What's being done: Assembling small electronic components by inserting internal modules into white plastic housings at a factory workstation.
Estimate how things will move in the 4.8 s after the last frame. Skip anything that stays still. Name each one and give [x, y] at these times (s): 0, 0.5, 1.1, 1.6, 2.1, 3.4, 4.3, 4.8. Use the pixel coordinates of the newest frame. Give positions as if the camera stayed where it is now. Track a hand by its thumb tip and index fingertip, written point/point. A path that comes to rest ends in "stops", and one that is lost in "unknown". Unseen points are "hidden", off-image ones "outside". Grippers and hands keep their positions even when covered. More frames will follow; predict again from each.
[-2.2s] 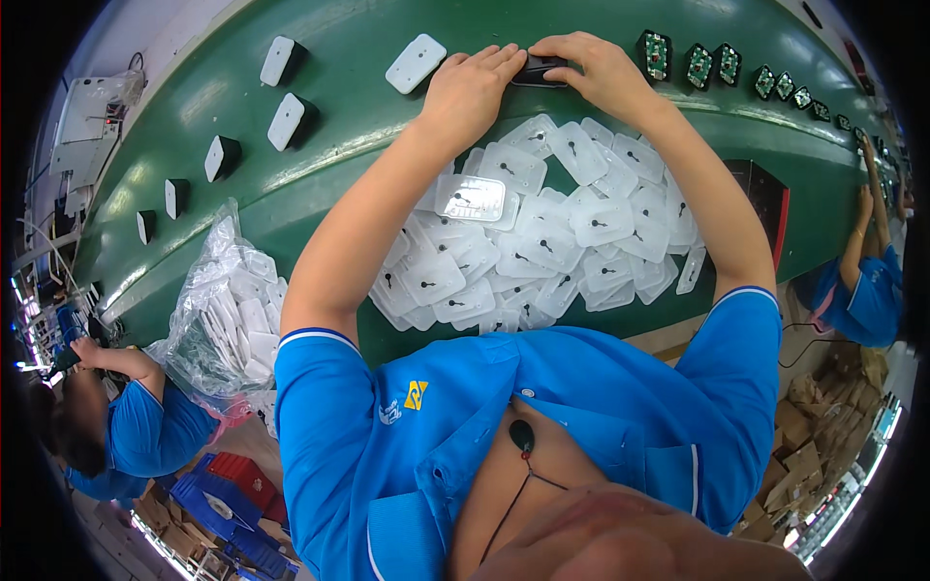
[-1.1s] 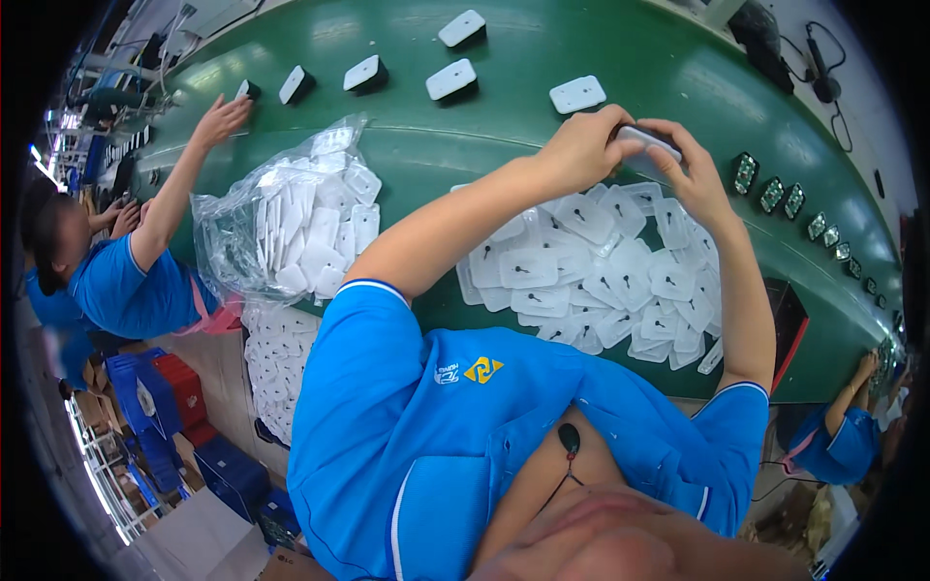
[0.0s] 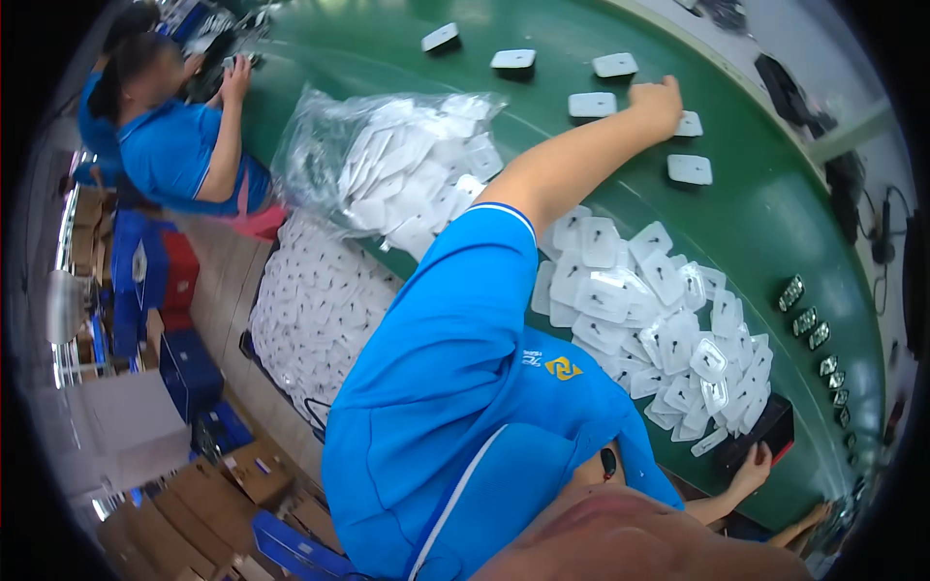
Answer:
black housing with circuit board: [684, 132] [660, 125] stops
white plastic cover: [686, 123] [661, 111] stops
white plastic cover: hidden hidden [352, 176] [342, 175] [339, 179] [664, 291] [662, 300] [720, 269]
small black plug: hidden hidden hidden hidden hidden [652, 294] [695, 267] [714, 255]
left hand: [681, 115]/[658, 94] [409, 140]/[406, 131] [357, 186]/[342, 170] [349, 185]/[343, 165] [333, 160]/[326, 155] [635, 295]/[656, 267] [636, 303]/[651, 281] [705, 242]/[709, 235]
right hand: [758, 447]/[765, 443] [763, 436]/[766, 435] [768, 437]/[768, 440] [763, 440]/[764, 438] [757, 440]/[760, 440] [656, 312]/[659, 315] [655, 307]/[670, 307] [732, 283]/[740, 290]

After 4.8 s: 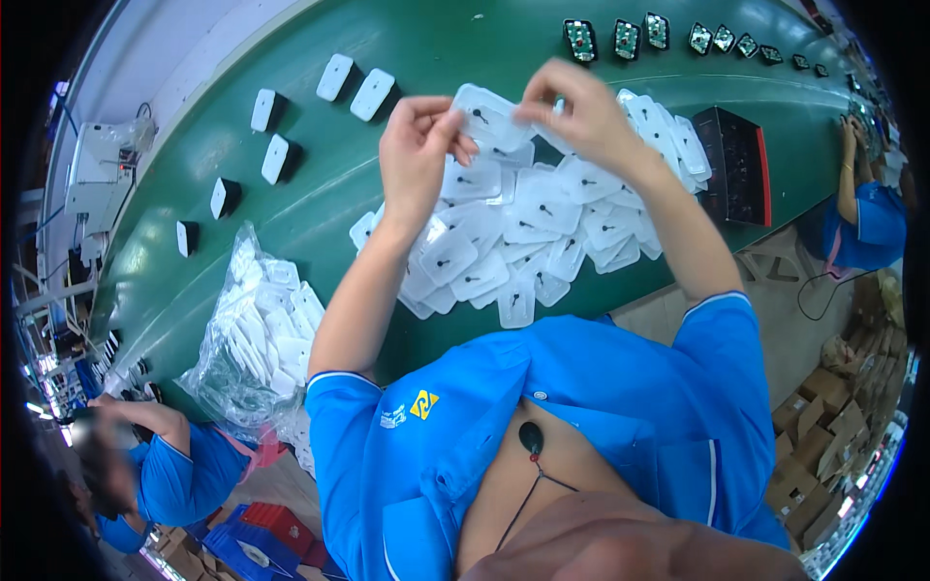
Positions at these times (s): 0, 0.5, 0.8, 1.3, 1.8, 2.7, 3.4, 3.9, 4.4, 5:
black housing with circuit board: [580, 39] [550, 34] [557, 51] [500, 71] [495, 80] [491, 81] [461, 86] stops
white plastic cover: [491, 118] [489, 79] [501, 73] [500, 88] [496, 83] [490, 74] [454, 79] stops
white plastic cover: hidden hidden hidden hidden hidden hidden hidden hidden [248, 338] [242, 316]
small black plug: [478, 113] [487, 73] [501, 71] hidden hidden hidden hidden hidden hidden hidden
left hand: [457, 118]/[455, 108] [486, 59]/[471, 46] [482, 86]/[479, 58] [465, 92]/[483, 61] [460, 103]/[482, 74] [474, 78]/[466, 78] [337, 173]/[326, 188] [245, 351]/[247, 362] [251, 345]/[244, 349] [247, 320]/[231, 308]
right hand: [522, 108]/[539, 102] [548, 33]/[554, 25] [561, 53]/[558, 34] [522, 72]/[504, 54] [516, 81]/[496, 66] [583, 29]/[572, 15] [733, 163]/[737, 160] [735, 156]/[738, 153] [743, 149]/[747, 152] [733, 120]/[728, 112]

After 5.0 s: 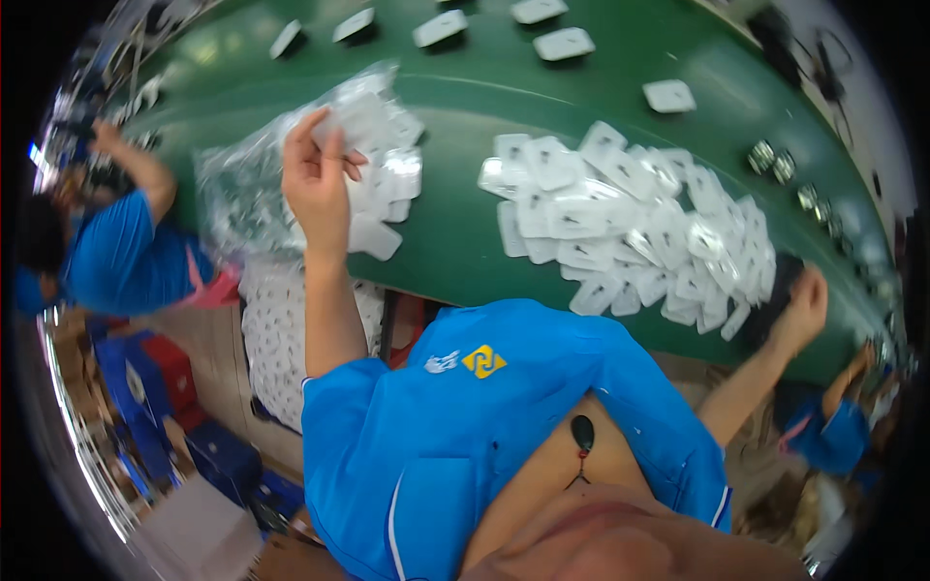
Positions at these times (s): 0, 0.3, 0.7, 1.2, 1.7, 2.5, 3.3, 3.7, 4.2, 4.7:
black housing with circuit board: [760, 155] [760, 155] [760, 155] [760, 155] [760, 155] [760, 155] [760, 155] [750, 146] [747, 105] [731, 122]
white plastic cover: [334, 134] [606, 180] [640, 169] [632, 204] [626, 177] [626, 196] [668, 57] [646, 58] [654, 57] [660, 69]
small black plug: hidden [691, 170] [667, 179] [632, 192] [622, 183] hidden hidden hidden hidden hidden
left hand: [336, 141]/[328, 118] [577, 179]/[602, 160] [614, 189]/[646, 181] [617, 202]/[630, 192] [613, 197]/[621, 166] [607, 206]/[616, 182] [665, 33]/[666, 36] [653, 48]/[647, 39] [647, 73]/[643, 46] [645, 65]/[653, 53]
right hand: [807, 271]/[805, 264] [711, 192]/[701, 174] [656, 200]/[654, 172] [646, 202]/[648, 195] [634, 197]/[642, 202] [629, 206]/[639, 198] [761, 138]/[778, 152] [750, 125]/[763, 139] [747, 109]/[748, 98] [737, 141]/[736, 117]

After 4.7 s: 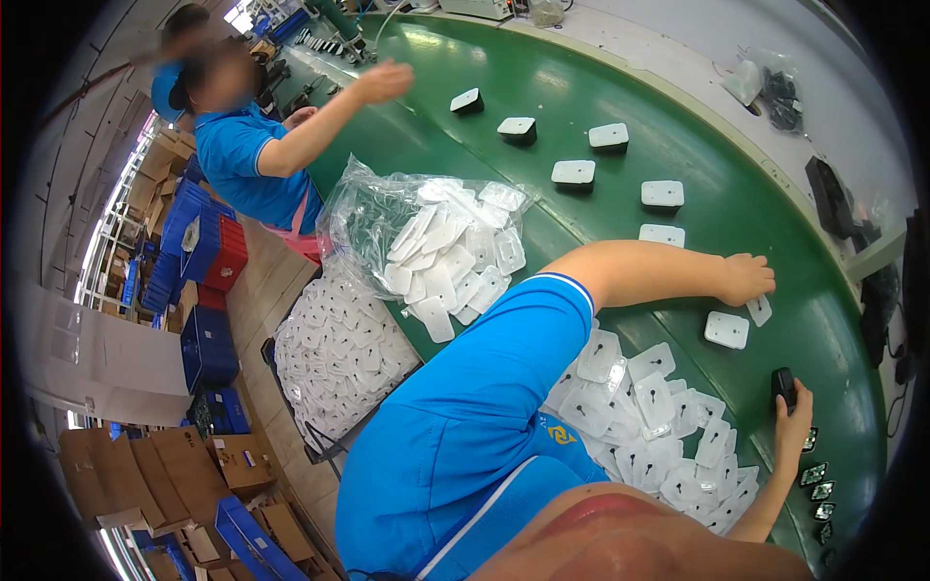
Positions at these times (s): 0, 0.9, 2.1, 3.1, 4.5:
black housing with circuit board: [785, 388] [766, 301] [766, 298] [739, 279] [739, 279]
white plastic cover: [759, 308] [749, 286] [756, 304] [743, 270] [743, 270]
left hand: [748, 299]/[761, 290] [732, 278]/[766, 278] [742, 284]/[760, 277] [732, 241]/[729, 215] [413, 231]/[406, 226]
right hand: [783, 405]/[797, 382] [762, 318]/[770, 300] [768, 290]/[766, 285] [704, 570]/[705, 572] [740, 578]/outside

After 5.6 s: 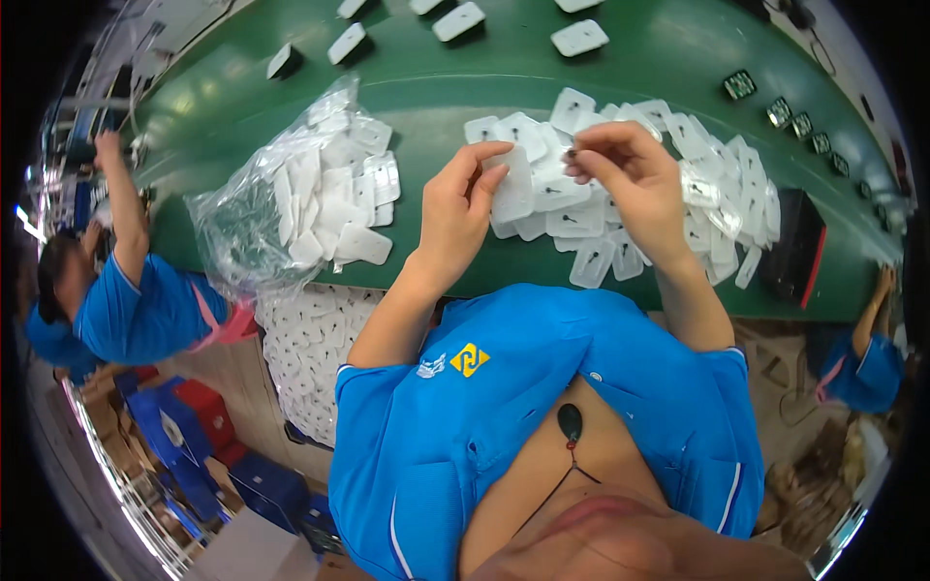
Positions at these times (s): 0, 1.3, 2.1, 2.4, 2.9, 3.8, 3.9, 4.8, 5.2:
black housing with circuit board: [740, 84] [740, 84] [740, 84] [740, 84] [740, 84] [725, 87] [722, 88] [681, 62] [669, 68]
white plastic cover: [509, 182] [554, 165] [543, 172] [538, 173] [557, 157] [681, 59] [678, 61] [682, 69] [675, 75]
small black plug: [571, 153] [543, 173] hidden hidden hidden [668, 62] [666, 64] hidden hidden
left hand: [500, 182]/[506, 153] [537, 191]/[526, 160] [536, 178]/[529, 170] [542, 183]/[534, 175] [559, 178]/[553, 150] [661, 51]/[667, 43] [660, 50]/[666, 42] [644, 67]/[669, 47] [632, 69]/[657, 54]
right hand: [587, 160]/[582, 137] [564, 182]/[572, 186] [557, 170]/[563, 175] [567, 160]/[580, 159] [591, 159]/[597, 156] [739, 66]/[750, 75] [734, 63]/[744, 71] [695, 75]/[689, 54] [683, 79]/[672, 58]

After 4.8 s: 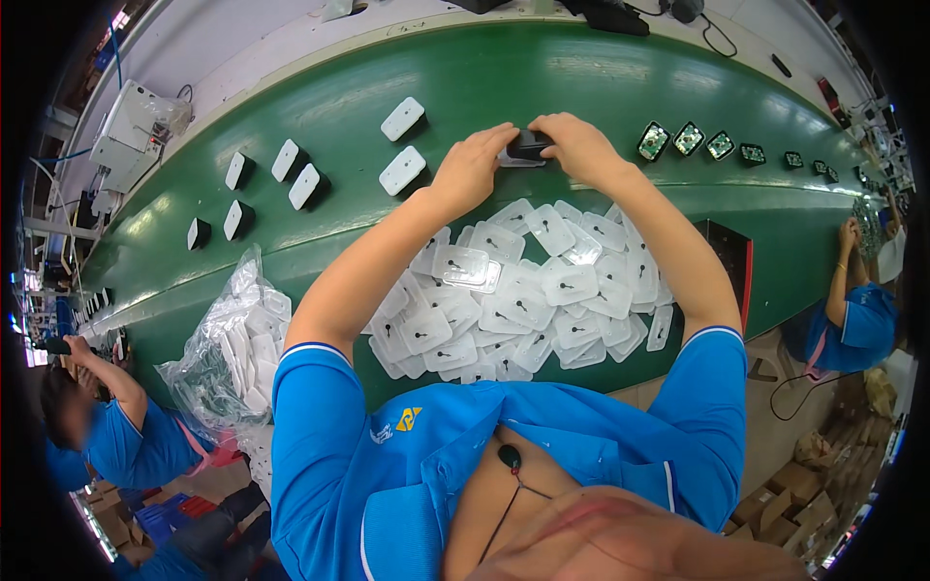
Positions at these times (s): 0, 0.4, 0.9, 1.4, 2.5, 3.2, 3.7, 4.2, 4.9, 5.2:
black housing with circuit board: [529, 144] [521, 154] [511, 158] [515, 148] [508, 133] [357, 110] [353, 120] stops
white plastic cover: [520, 160] [519, 166] [516, 165] [514, 163] [503, 144] [351, 103] [344, 113] stops
left hand: [495, 164]/[513, 134] [486, 170]/[508, 144] [486, 180]/[503, 152] [473, 163]/[501, 136] [500, 152]/[492, 144] [345, 103]/[348, 107] [333, 108]/[314, 110] [282, 291]/[270, 284] [234, 378]/[231, 377] [224, 366]/[225, 362]
right hand: [550, 149]/[538, 130] [540, 156]/[525, 140] [532, 158]/[517, 144] [534, 149]/[520, 130] [504, 130]/[504, 123] [772, 191]/[759, 180] [720, 298]/[718, 297] [721, 278]/[723, 278] [734, 271]/[734, 276] [731, 275]/[732, 277]

